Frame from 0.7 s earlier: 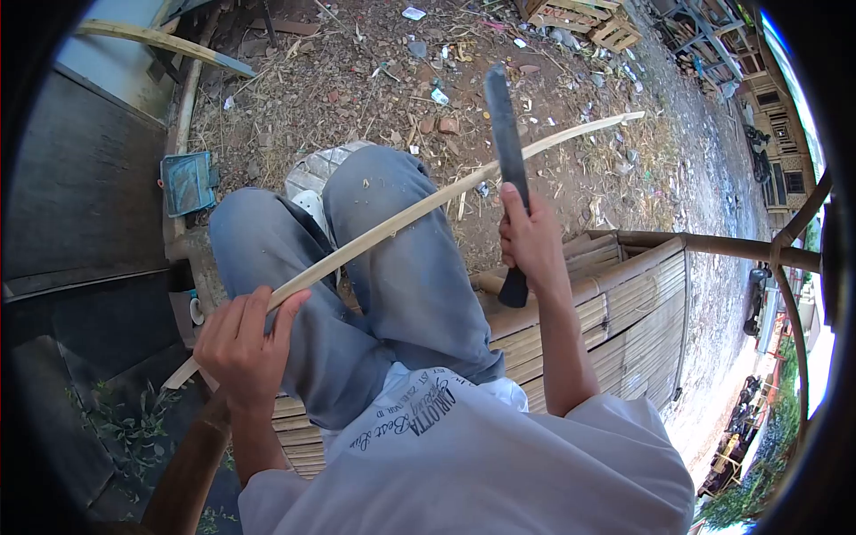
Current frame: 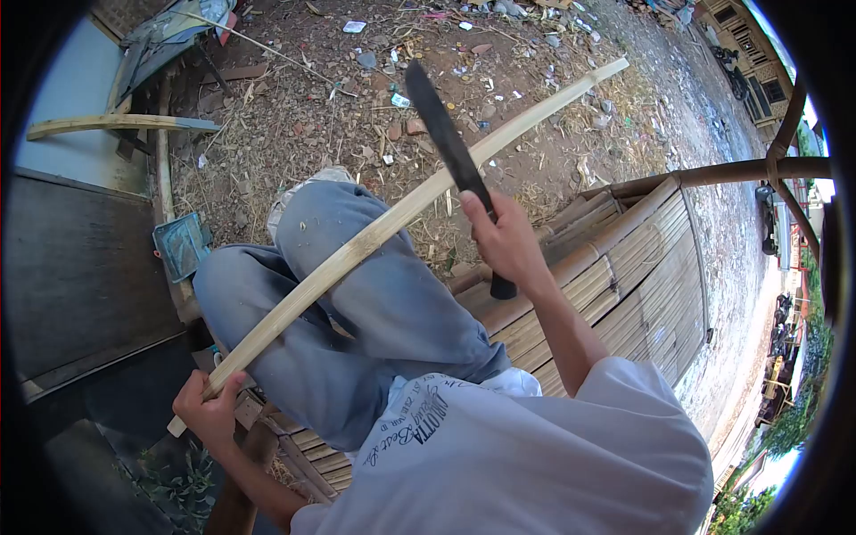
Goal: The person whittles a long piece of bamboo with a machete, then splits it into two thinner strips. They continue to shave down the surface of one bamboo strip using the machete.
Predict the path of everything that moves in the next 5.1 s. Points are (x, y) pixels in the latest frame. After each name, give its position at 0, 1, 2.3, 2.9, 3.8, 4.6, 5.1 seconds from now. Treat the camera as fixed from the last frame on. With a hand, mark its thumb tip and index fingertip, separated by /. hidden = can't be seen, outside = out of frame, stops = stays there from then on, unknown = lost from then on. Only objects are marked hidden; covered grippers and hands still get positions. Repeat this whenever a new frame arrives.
long bamboo strip: (381, 230) (343, 260) (338, 269) (328, 264) (322, 259) (340, 254) (337, 259)
black-handled machete: (468, 177) (466, 163) (432, 195) (421, 215) (490, 152) (490, 149) (382, 237)
left hand: (243, 369)/(208, 386) (290, 305)/(264, 291) (322, 290)/(306, 290) (317, 290)/(303, 270) (314, 283)/(298, 278) (287, 322)/(270, 323) (287, 324)/(270, 324)
right hand: (466, 193)/(471, 216) (436, 160)/(446, 178) (436, 203)/(438, 241) (436, 214)/(445, 244) (480, 152)/(480, 188) (489, 144)/(483, 182) (397, 256)/(427, 270)

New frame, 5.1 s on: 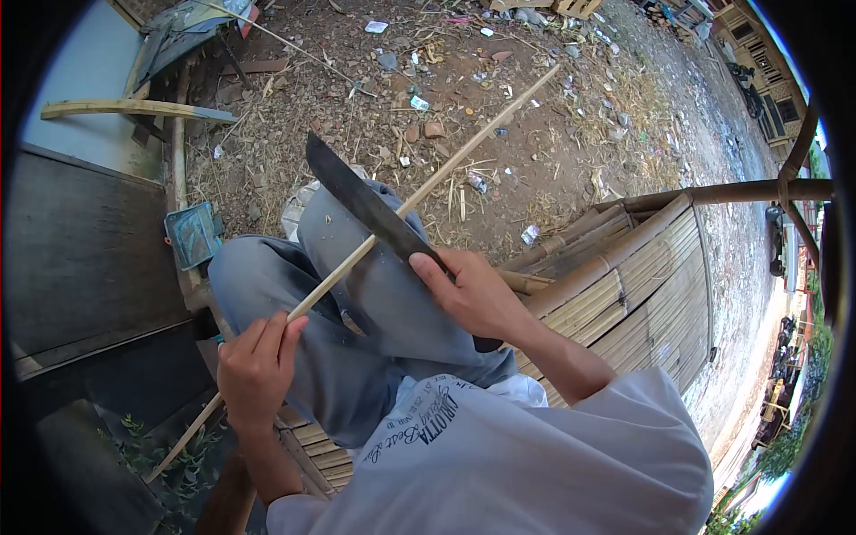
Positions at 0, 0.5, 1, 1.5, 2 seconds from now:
long bamboo strip: (356, 257) (345, 267) (344, 245) (337, 264) (334, 266)
black-handled machete: (401, 238) (506, 155) (532, 147) (485, 159) (504, 161)
left hand: (301, 318)/(284, 318) (293, 329)/(278, 327) (210, 345)/(201, 336) (345, 271)/(335, 254) (340, 264)/(334, 252)
right hand: (416, 257)/(444, 273) (502, 150)/(498, 178) (507, 129)/(505, 132) (476, 159)/(462, 158) (486, 182)/(484, 213)

